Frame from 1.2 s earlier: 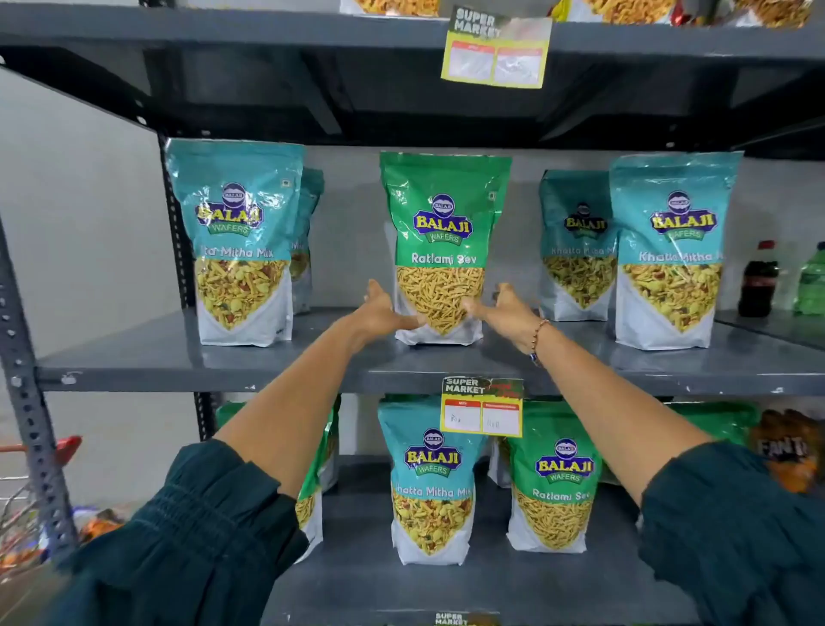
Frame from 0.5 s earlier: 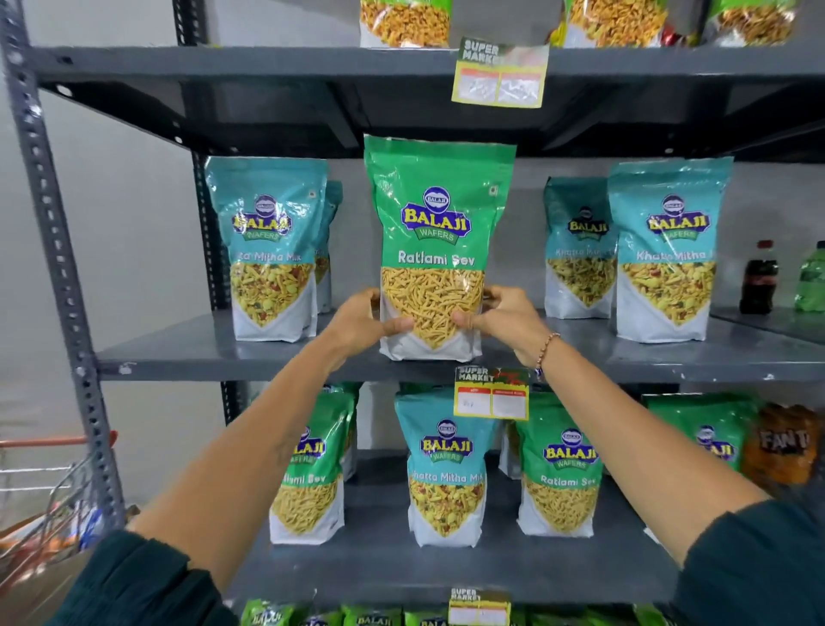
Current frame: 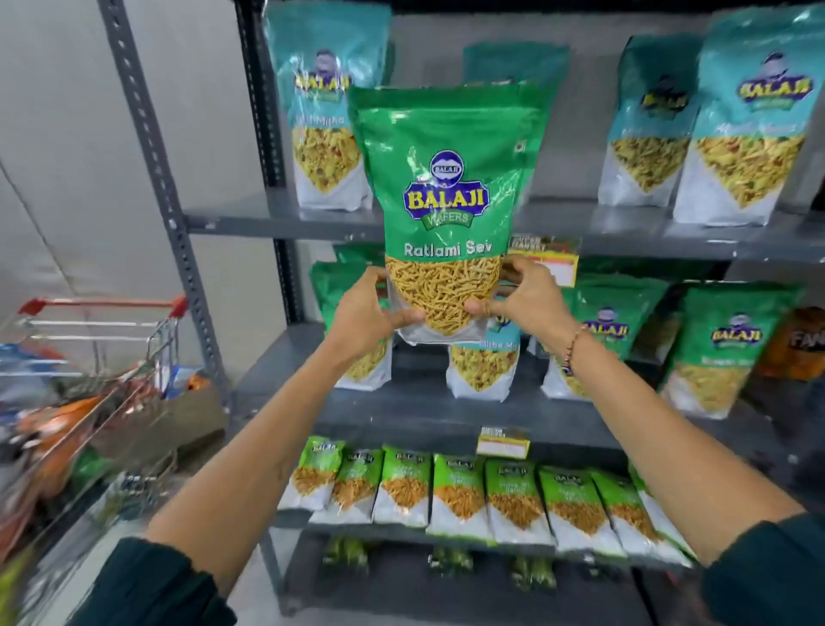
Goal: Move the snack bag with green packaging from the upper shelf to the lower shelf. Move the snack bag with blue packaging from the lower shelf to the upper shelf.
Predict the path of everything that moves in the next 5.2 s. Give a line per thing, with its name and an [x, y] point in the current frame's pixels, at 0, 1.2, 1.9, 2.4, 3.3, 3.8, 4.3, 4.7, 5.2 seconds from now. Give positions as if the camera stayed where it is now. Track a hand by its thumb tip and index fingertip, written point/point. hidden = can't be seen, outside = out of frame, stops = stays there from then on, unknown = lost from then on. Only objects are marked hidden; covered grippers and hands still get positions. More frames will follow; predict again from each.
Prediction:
green Balaji Ratlami Sev bag: [445, 216] [410, 336] stops
blue Balaji Khatta Mitha Mix bag: [485, 354] [485, 354] [484, 330] [486, 335] [548, 332] [526, 110] [518, 109] [514, 123] [519, 125]
left hand: [429, 314]/[396, 281] [396, 391]/[371, 384] [462, 380]/[443, 350] [467, 370]/[460, 354] [512, 395]/[506, 352] [496, 213]/[473, 198] [497, 174]/[484, 165] stops
right hand: [462, 307]/[483, 269] [428, 391]/[442, 365] [496, 382]/[525, 363] [491, 381]/[506, 368] [554, 414]/[572, 394] [542, 213]/[555, 204] [527, 182]/[535, 167] stops

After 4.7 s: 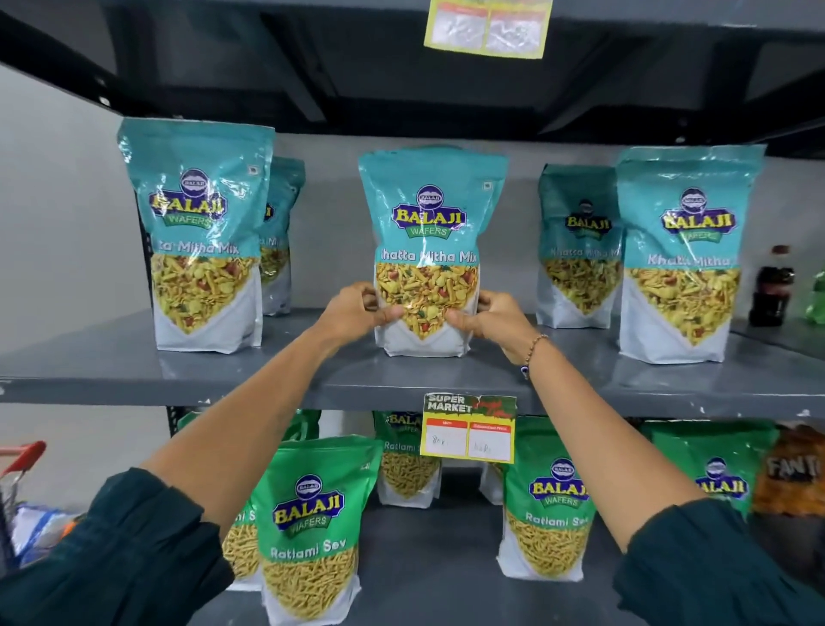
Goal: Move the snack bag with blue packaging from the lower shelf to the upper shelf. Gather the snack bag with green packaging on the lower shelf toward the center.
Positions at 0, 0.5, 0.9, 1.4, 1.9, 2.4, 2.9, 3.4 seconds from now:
green Balaji Ratlami Sev bag: [309, 529] [309, 529] [309, 529] [309, 529] [313, 510] [372, 496] [411, 485] [409, 485]
blue Balaji Khatta Mitha Mix bag: [428, 250] [435, 252] [435, 252] [430, 332] stops
left hand: [409, 313]/[391, 302] [410, 314]/[395, 300] [412, 312]/[394, 296] [232, 432]/[245, 442] [289, 612]/[258, 579] [354, 584]/[328, 555] [397, 565]/[371, 534] [393, 562]/[367, 529]
right hand: [439, 320]/[450, 304] [447, 320]/[456, 303] [448, 321]/[455, 307] [374, 515]/[370, 519] [340, 615]/[365, 549] [389, 604]/[397, 555] [429, 577]/[436, 536] [424, 571]/[432, 534]

